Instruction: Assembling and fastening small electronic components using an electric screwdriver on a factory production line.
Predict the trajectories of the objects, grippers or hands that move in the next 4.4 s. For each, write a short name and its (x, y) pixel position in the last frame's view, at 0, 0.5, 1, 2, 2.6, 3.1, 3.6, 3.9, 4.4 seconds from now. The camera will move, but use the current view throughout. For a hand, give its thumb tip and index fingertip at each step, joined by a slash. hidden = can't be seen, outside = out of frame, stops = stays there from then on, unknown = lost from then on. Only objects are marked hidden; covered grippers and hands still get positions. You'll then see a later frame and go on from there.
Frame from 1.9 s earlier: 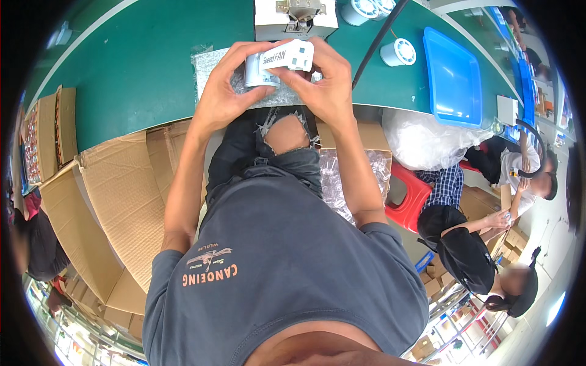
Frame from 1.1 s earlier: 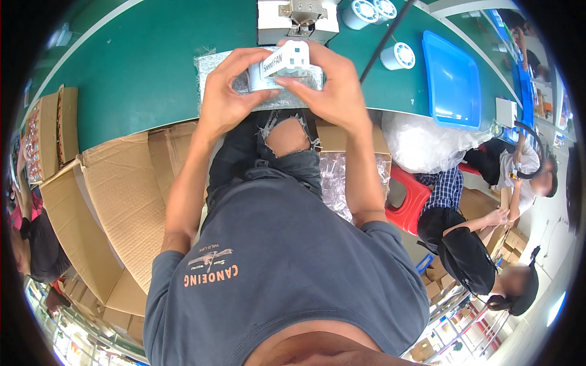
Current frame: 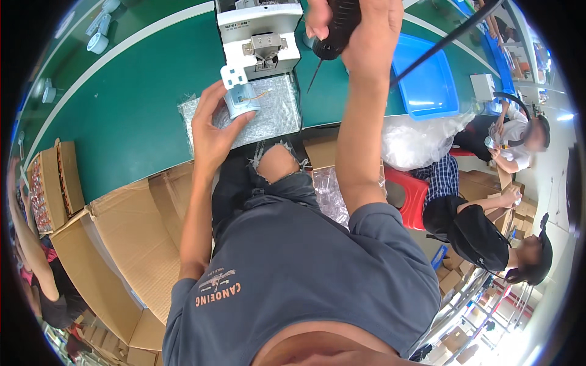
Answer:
light blue handheld fan housing: (240, 93) (243, 90) (249, 85) (244, 85) stops
black electric screwdriver: (341, 26) (280, 21) (349, 31) (284, 48) (291, 50) (475, 34) (481, 13) (385, 14) (286, 18)

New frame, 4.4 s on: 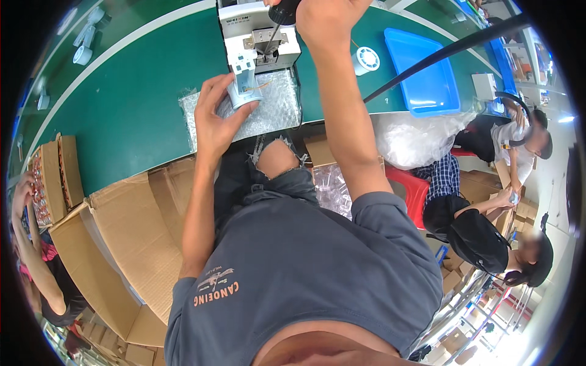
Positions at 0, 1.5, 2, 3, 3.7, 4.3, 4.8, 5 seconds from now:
black electric screwdriver: (286, 11) (256, 43) (328, 9) (353, 22) (278, 35) (322, 8) (288, 15) (320, 23)
left hand: (254, 105)/(238, 76) (259, 103)/(240, 75) (257, 105)/(241, 74) (257, 103)/(237, 74) (257, 102)/(240, 75) (254, 88)/(238, 76) (259, 105)/(240, 75) (258, 107)/(241, 74)

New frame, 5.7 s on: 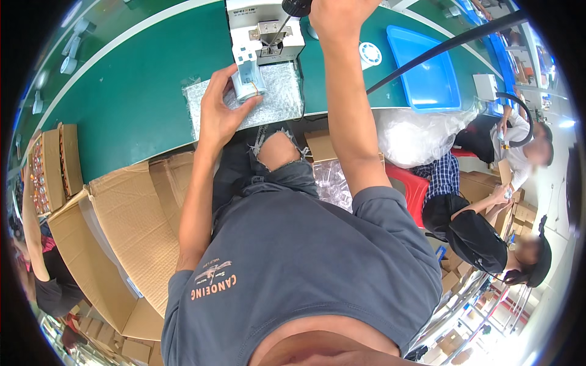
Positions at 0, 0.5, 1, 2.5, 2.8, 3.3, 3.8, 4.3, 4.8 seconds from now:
light blue handheld fan housing: (247, 76) (247, 73) (251, 73) (195, 72) (195, 74) (190, 76) (145, 92) (97, 75) (92, 82)
black electric screwdriver: (298, 6) (325, 23) (282, 29) (379, 34) (478, 42) (481, 3) (414, 19) (391, 30) (356, 16)
left hand: (259, 99)/(243, 67) (259, 97)/(242, 66) (259, 96)/(244, 65) (213, 89)/(190, 68) (212, 94)/(190, 73) (210, 94)/(189, 72) (170, 107)/(142, 88) (90, 82)/(85, 91) (266, 125)/(262, 99)
right hand: outside outside outside (405, 62)/(329, 26) (521, 108)/(480, 4) unknown

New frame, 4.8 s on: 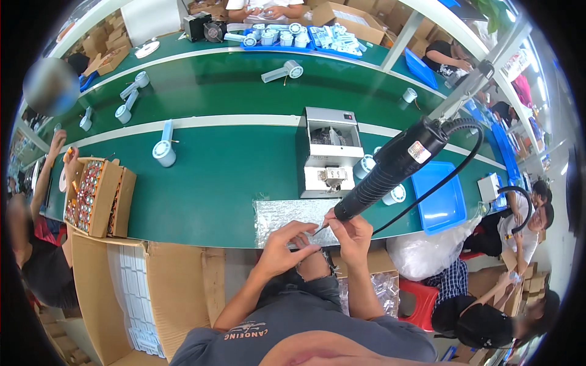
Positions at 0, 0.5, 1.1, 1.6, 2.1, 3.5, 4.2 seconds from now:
black electric screwdriver: (392, 168) (395, 168) (408, 168) (430, 154) (420, 155) (420, 163) (434, 155)
bunch of light blue fan handles: hidden hidden hidden hidden (155, 341) (150, 339) (198, 180)
left hand: (315, 248)/(315, 227) (295, 239)/(298, 238) (319, 144)/(317, 134) (157, 253)/(146, 241) (150, 334)/(137, 344) (165, 348)/(140, 335) (196, 207)/(193, 156)
right hand: (328, 222)/(328, 214) (330, 220)/(329, 214) (351, 218)/(351, 214) (357, 209)/(356, 209) (373, 190)/(371, 200) (365, 193)/(364, 204) (357, 200)/(355, 204)

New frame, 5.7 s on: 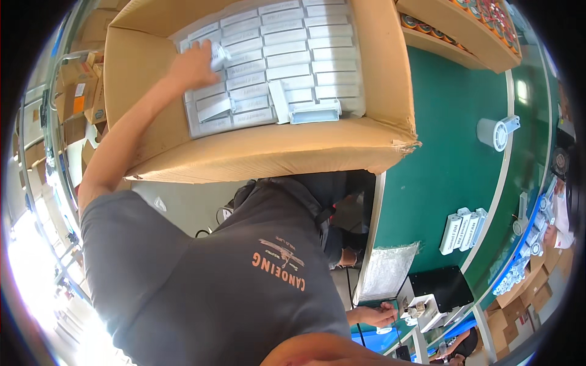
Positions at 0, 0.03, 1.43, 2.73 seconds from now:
black electric screwdriver: (403, 354) (403, 355) (397, 359) outside
bunch of light blue fan handles: (218, 57) (223, 66) (273, 40) (418, 223)
left hand: (207, 76)/(202, 49) (214, 86)/(209, 57) (243, 76)/(320, 50) (282, 118)/(296, 87)
right hand: (399, 312)/(390, 309) (398, 313)/(389, 310) (392, 299)/(388, 295) (399, 308)/(392, 304)

